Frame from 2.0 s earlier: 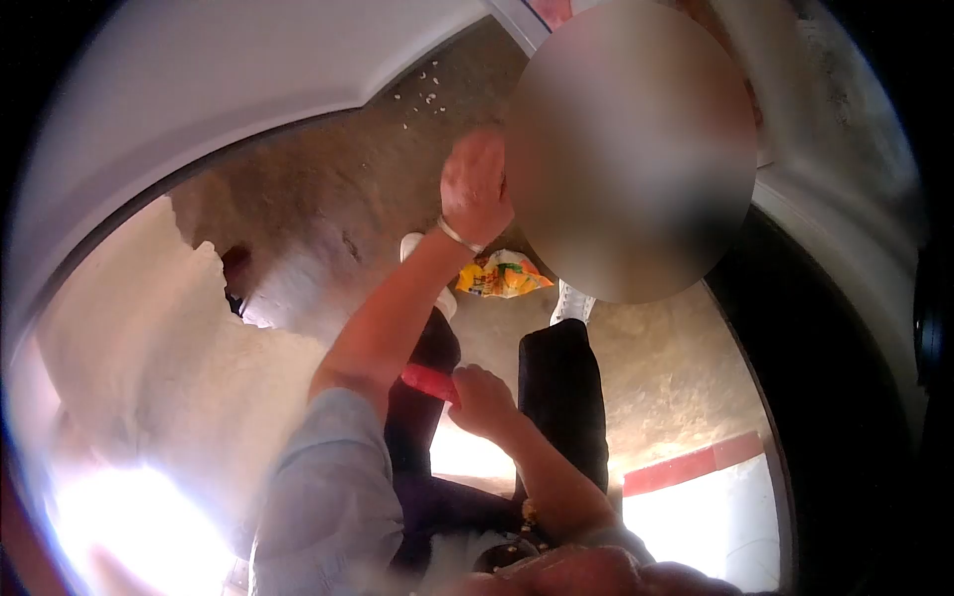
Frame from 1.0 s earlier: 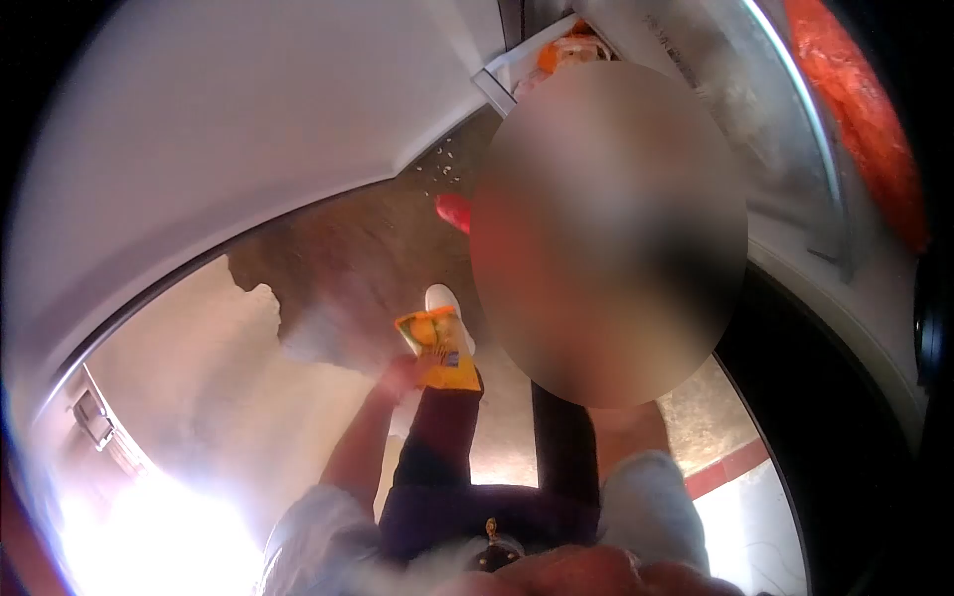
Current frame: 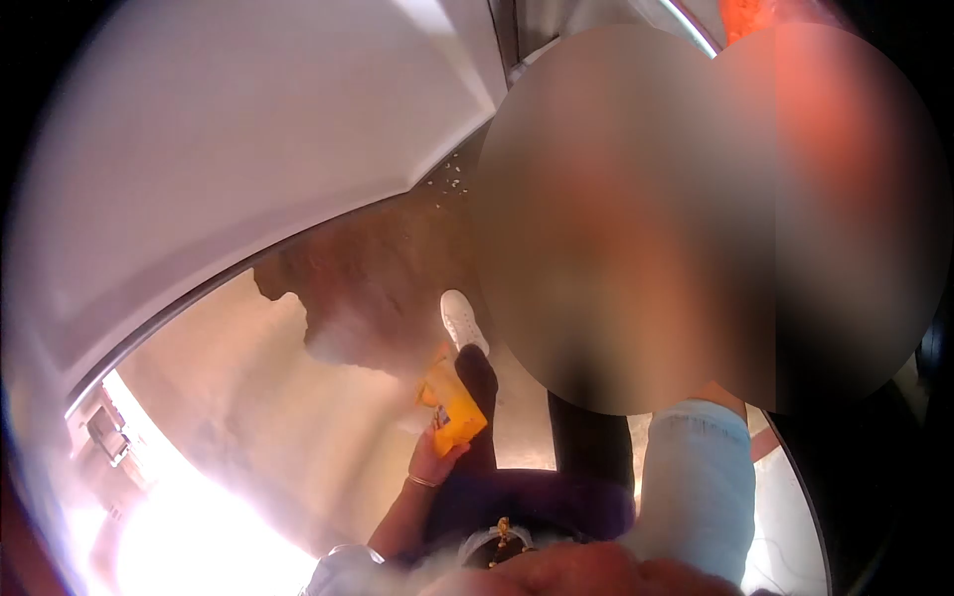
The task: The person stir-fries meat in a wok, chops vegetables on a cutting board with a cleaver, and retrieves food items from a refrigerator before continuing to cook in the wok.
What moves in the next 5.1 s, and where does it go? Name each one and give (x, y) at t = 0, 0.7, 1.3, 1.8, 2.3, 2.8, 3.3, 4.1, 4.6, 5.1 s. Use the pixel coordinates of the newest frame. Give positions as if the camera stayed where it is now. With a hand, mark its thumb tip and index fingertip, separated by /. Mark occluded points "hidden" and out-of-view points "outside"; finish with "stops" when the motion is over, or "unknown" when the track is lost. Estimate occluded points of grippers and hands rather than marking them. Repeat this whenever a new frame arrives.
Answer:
yellow bag of corn: (452, 405) (428, 376) outside outside outside outside outside outside outside outside
red sausage: hidden (477, 382) outside outside outside outside outside outside outside outside
left hand: (437, 425)/(452, 416) (422, 435)/(418, 419) (69, 497)/(64, 477) unknown
right hand: (583, 193)/(587, 184) (465, 405)/(451, 387) outside outside outside outside outside outside outside outside/(289, 595)

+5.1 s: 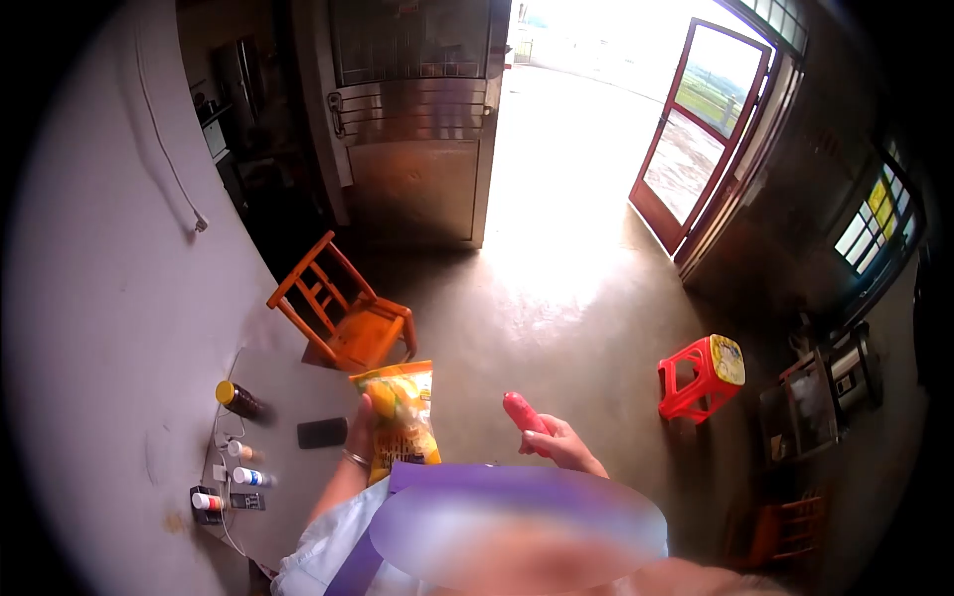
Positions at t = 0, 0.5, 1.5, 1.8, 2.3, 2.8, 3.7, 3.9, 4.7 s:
yellow bag of corn: (400, 417) (432, 251) (352, 146) (319, 149) (245, 165) (205, 164) (183, 158) (181, 155) (161, 160)
red sausage: (526, 419) (545, 227) (354, 125) (312, 133) (246, 150) (207, 152) (188, 149) (185, 148) (161, 149)
left hand: (360, 396)/(396, 391) (407, 226)/(418, 235) (341, 140)/(343, 147) (315, 144)/(310, 153) (241, 162)/(237, 170) (200, 165)/(200, 169) (183, 154)/(181, 156) (181, 150)/(179, 153) (159, 156)/(158, 159)
right hand: (529, 437)/(525, 432) (545, 230)/(540, 237) (355, 124)/(350, 132) (319, 133)/(313, 138) (245, 148)/(243, 154) (206, 151)/(206, 156) (185, 151)/(187, 152) (183, 148)/(185, 149) (160, 149)/(160, 151)

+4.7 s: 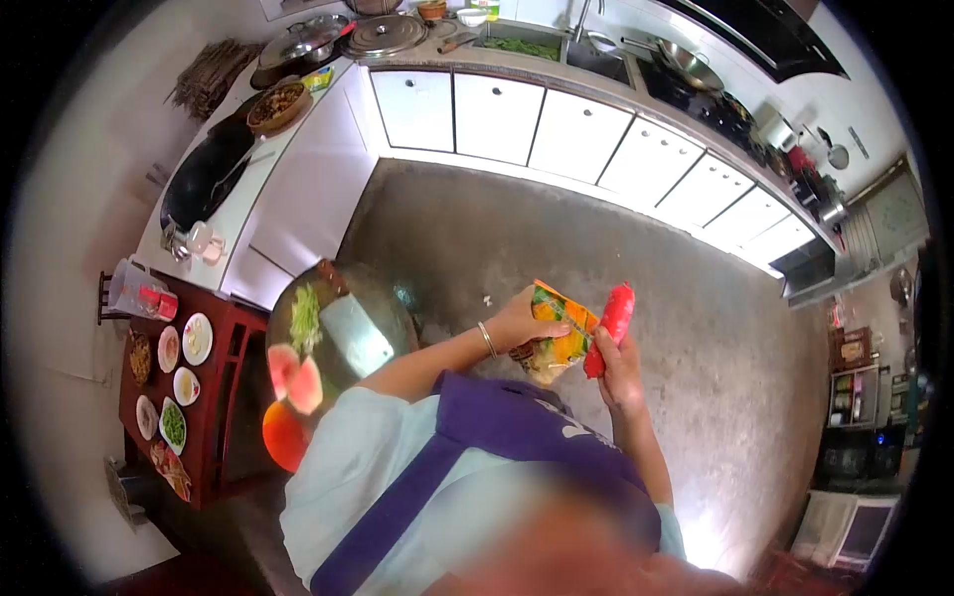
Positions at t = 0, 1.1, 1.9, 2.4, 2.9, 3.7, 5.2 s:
yellow bag of corn: (555, 331) (530, 59) (535, 55) (524, 52) stops
red sausage: (610, 329) (602, 89) (599, 59) (518, 35) (384, 79) (301, 159) (303, 214)
metal spatula: (231, 171) (231, 171) (231, 171) (231, 171) (231, 171) (233, 164) (211, 136)
left hand: (563, 329)/(558, 306) (515, 36)/(526, 43) (520, 41)/(519, 50) (517, 29)/(518, 39) (379, 71)/(385, 78) (293, 160)/(299, 161) (295, 217)/(299, 218)
right hand: (602, 328)/(594, 326) (602, 85)/(595, 90) (597, 57)/(593, 61) (520, 38)/(513, 40) (415, 67)/(413, 74) (257, 140)/(254, 144) (202, 113)/(208, 118)

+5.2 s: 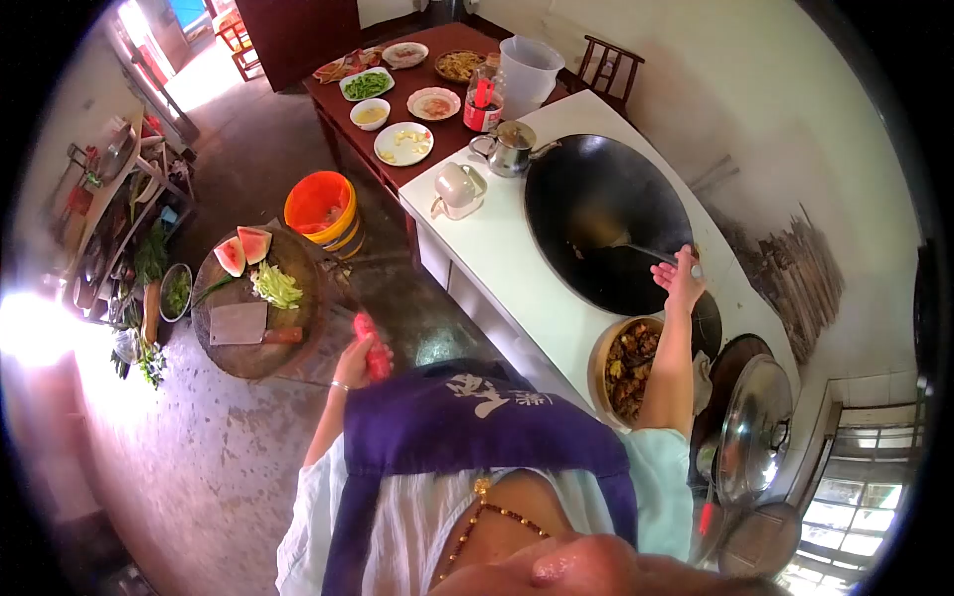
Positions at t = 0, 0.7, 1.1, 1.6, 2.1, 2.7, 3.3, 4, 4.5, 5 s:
red sausage: (371, 346) (373, 347) (376, 347) (380, 347) (366, 351) (420, 326) (553, 497) outside hidden hidden
metal spatula: (647, 252) (634, 245) (630, 258) (642, 259) (605, 272) (579, 279) stops
left hand: (369, 335)/(376, 337) (373, 334)/(378, 339) (378, 336)/(384, 345) (379, 338)/(384, 342) (365, 340)/(372, 348) (427, 318)/(430, 325) (550, 491)/(555, 484) (546, 544)/(540, 543) (520, 478)/(515, 483) (454, 367)/(453, 372)
right hand: (683, 247)/(674, 255) (680, 244)/(668, 249) (658, 253)/(655, 257) (673, 245)/(668, 254) (621, 282)/(621, 281) (553, 330)/(556, 320) (534, 500)/(539, 491) outside (589, 591)/(591, 590) (548, 446)/(556, 429)

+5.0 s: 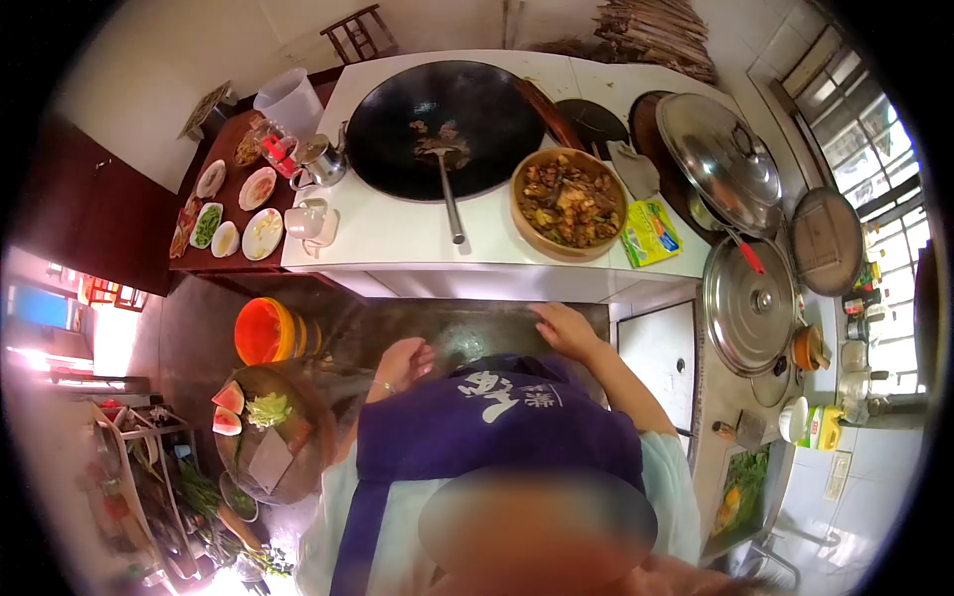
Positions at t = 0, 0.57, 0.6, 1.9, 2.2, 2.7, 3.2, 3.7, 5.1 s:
metal spatula: (449, 191) (440, 169) (442, 158) (452, 122) (435, 120) (424, 117) (452, 119) (434, 131) (436, 141)
left hand: (417, 339)/(422, 343) (367, 352)/(373, 352) (365, 353)/(371, 353) (354, 301)/(357, 310) (347, 309)/(350, 308) (317, 307)/(328, 302) (300, 320)/(317, 301) (304, 324)/(321, 305) (310, 335)/(324, 318)
right hand: (543, 326)/(534, 306) (452, 212)/(453, 206) (453, 196)/(454, 189) (463, 89)/(469, 102) (452, 92)/(457, 105) (444, 90)/(445, 103) (449, 82)/(460, 94) (450, 127)/(455, 131) (460, 143)/(466, 145)

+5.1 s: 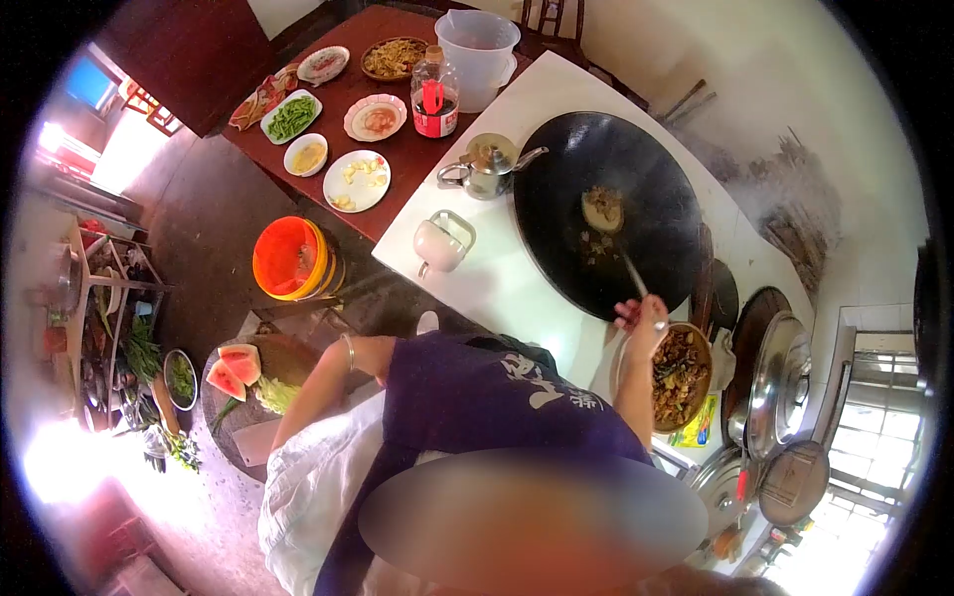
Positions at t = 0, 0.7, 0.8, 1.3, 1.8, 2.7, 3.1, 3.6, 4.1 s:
metal spatula: (629, 268) (667, 227) (652, 220) (637, 260) (661, 282) (610, 281) (584, 247) (585, 273) (585, 273)
small piece of ginger: hidden hidden hidden hidden hidden hidden (339, 233) (285, 475) (273, 482)
wide cleaver with reddish wooden handle: (259, 441) (259, 441) (259, 441) (259, 441) (259, 441) (259, 441) (259, 441) (259, 441) (258, 469)
left hand: (393, 390)/(412, 371) (383, 395)/(392, 375) (384, 376)/(382, 361) (371, 342)/(371, 342) (346, 249)/(345, 252) (369, 180)/(369, 175) (340, 231)/(337, 230) (285, 471)/(281, 467) (274, 483)/(270, 482)
right hand: (651, 298)/(650, 296) (662, 244)/(663, 242) (660, 243)/(661, 241) (644, 294)/(645, 291) (684, 277)/(681, 280) (589, 332)/(588, 317) (497, 300)/(486, 288) (344, 458)/(328, 457) (302, 483)/(274, 465)

